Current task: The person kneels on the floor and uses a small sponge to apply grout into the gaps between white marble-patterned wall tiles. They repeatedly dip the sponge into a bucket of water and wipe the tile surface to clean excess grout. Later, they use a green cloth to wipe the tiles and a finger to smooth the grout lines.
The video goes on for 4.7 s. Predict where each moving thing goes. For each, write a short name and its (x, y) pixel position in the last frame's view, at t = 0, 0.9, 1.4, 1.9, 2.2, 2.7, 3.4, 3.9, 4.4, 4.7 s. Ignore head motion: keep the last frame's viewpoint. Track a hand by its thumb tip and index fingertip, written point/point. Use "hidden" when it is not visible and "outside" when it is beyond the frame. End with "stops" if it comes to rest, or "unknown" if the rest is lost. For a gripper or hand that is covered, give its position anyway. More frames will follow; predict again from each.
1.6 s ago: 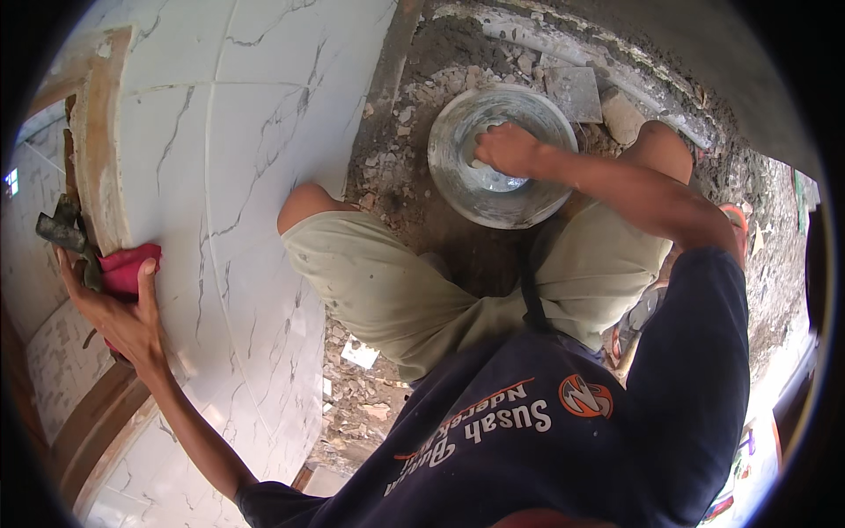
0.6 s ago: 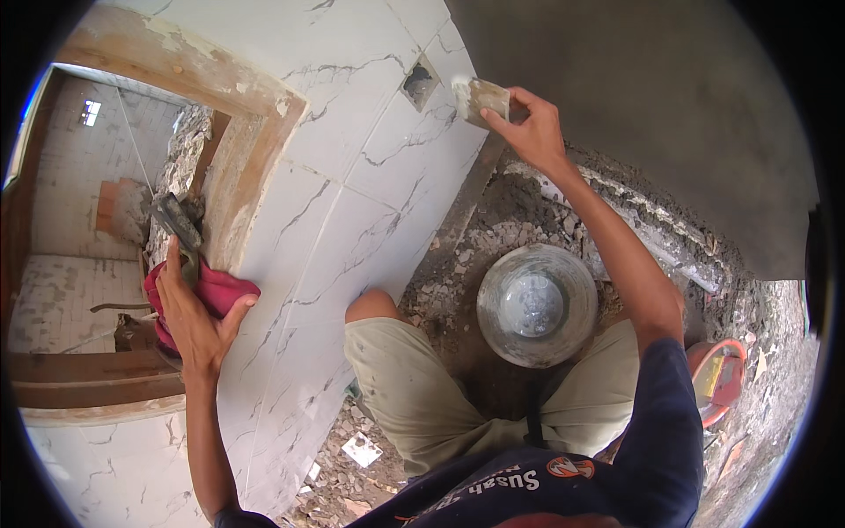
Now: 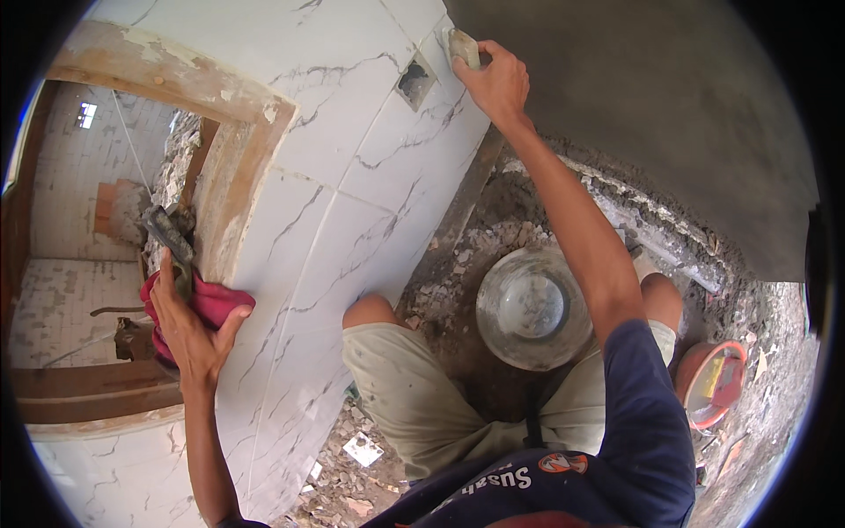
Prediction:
small grey grout sponge: (463, 49) (455, 47) (461, 43) (448, 26) (458, 42) (447, 16) (526, 300) (531, 320) (516, 266) (475, 142)
left hand: (251, 307)/(162, 253) (251, 308)/(162, 254) (253, 302)/(167, 246) (257, 302)/(169, 246) (253, 303)/(164, 249) (252, 298)/(165, 243) (229, 279)/(150, 246) (230, 281)/(151, 249) (252, 286)/(160, 244) (248, 297)/(156, 253)
right hand: (457, 62)/(473, 51) (450, 31)/(472, 41) (452, 27)/(472, 36) (439, 43)/(456, 29) (445, 58)/(458, 47) (433, 27)/(453, 23) (539, 309)/(530, 295) (539, 319)/(532, 315) (531, 276)/(519, 259) (478, 151)/(481, 132)

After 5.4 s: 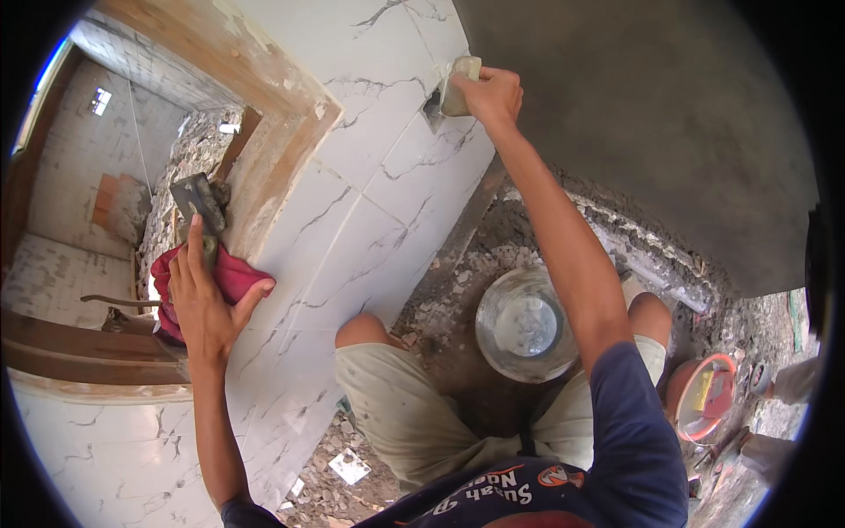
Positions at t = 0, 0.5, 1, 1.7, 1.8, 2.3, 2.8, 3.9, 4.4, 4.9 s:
small grey grout sponge: (459, 87) (460, 63) (446, 59) (426, 69) (458, 62) outside (437, 41) (423, 118) (407, 129) (459, 52)
right hand: (458, 79)/(466, 77) (452, 76)/(463, 64) (441, 50)/(456, 59) (426, 81)/(435, 69) (448, 61)/(462, 59) (420, 1)/(443, 3) (428, 28)/(450, 32) (420, 125)/(431, 113) (415, 135)/(421, 118) (449, 54)/(466, 47)

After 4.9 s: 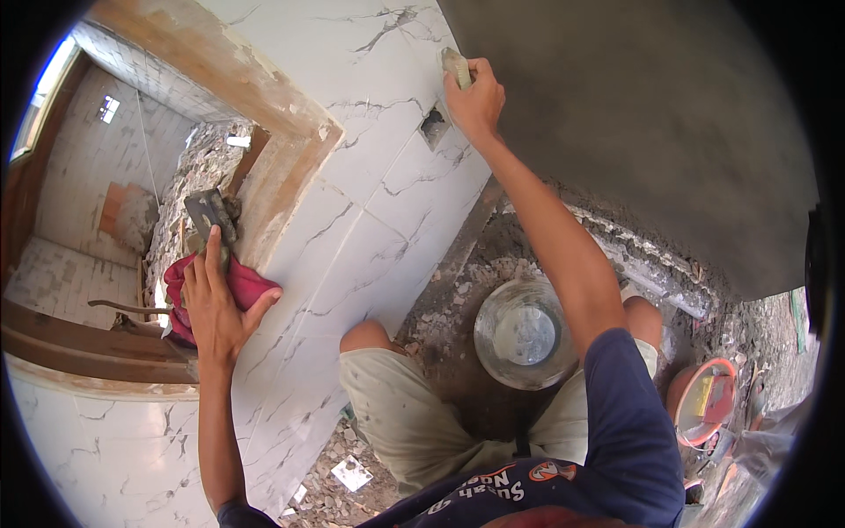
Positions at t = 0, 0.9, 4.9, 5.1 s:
small grey grout sponge: (457, 69) (516, 312) (406, 342) (386, 350)
right hand: (447, 71)/(463, 64) (529, 319)/(524, 308) (399, 341)/(403, 342) (382, 351)/(384, 346)

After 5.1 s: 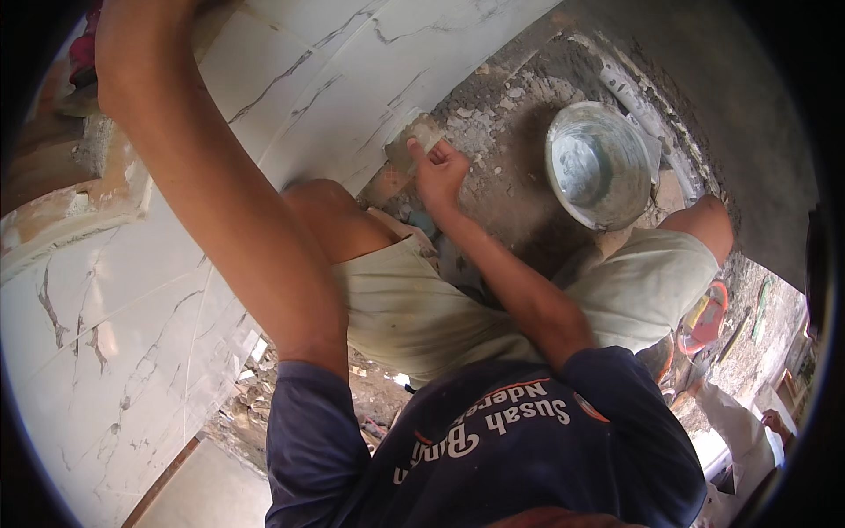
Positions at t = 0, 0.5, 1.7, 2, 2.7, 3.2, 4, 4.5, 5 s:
small grey grout sponge: (416, 141) (421, 140) (588, 163) (595, 164) (581, 188) stops
light green cloth: (421, 222) (421, 222) (421, 222) (421, 222) (337, 226) (371, 200) (464, 137) (545, 81) (509, 118)
right hand: (411, 141)/(412, 136) (422, 135)/(425, 134) (589, 171)/(600, 161) (590, 157)/(599, 157) (580, 146)/(586, 143) (581, 150)/(583, 138) (503, 165)/(492, 95) (545, 94)/(533, 80) (537, 109)/(515, 100)

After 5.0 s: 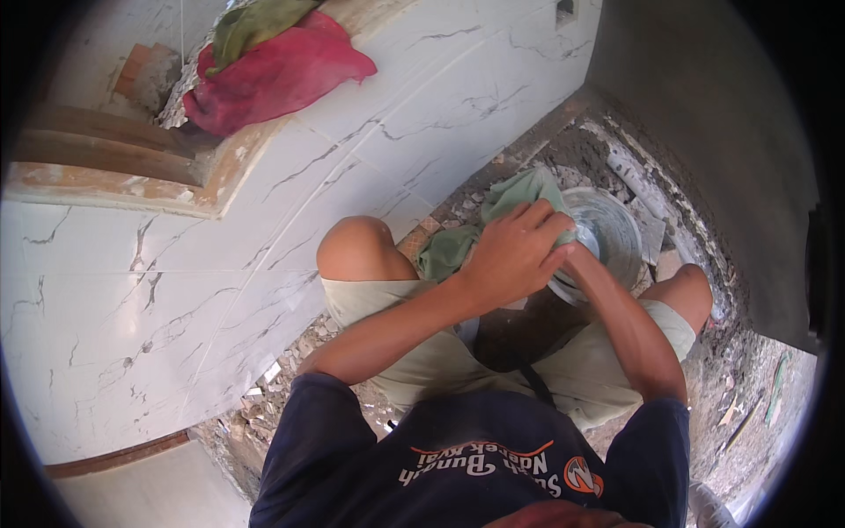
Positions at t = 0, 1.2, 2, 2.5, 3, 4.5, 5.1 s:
light green cloth: (508, 202) (458, 119) (464, 130) (472, 110) (450, 118) (520, 76) (506, 68)
left hand: (568, 252)/(572, 231) (464, 161)/(441, 146) (485, 176)/(468, 164) (480, 179)/(463, 166) (483, 179)/(466, 171) (500, 192)/(484, 182) (502, 196)/(488, 186)
right hand: (528, 194)/(511, 186) (413, 159)/(414, 135) (425, 175)/(430, 149) (428, 139)/(434, 115) (427, 164)/(432, 138) (475, 77)/(492, 50) unknown

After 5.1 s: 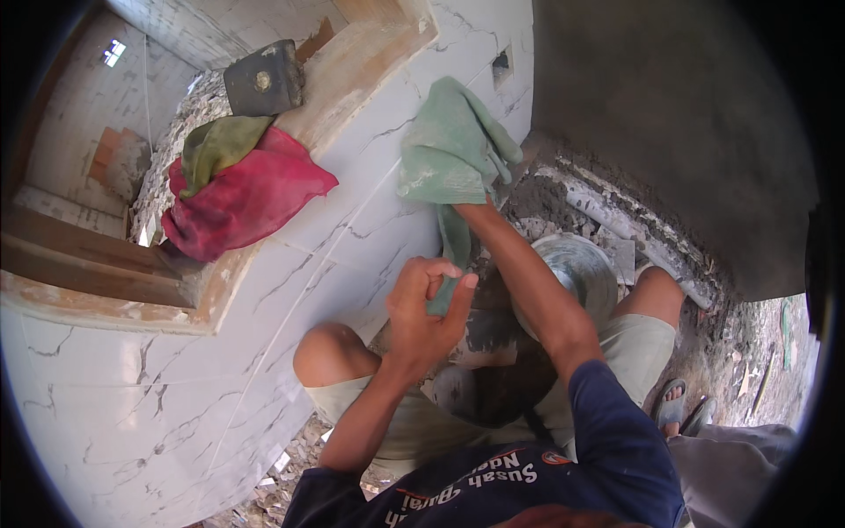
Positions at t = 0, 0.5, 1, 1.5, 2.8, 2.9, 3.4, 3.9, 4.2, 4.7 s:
light green cloth: (452, 148) (478, 165) (497, 177) (467, 158) (495, 122) (497, 121) (474, 150) (467, 159) (479, 170) (485, 153)

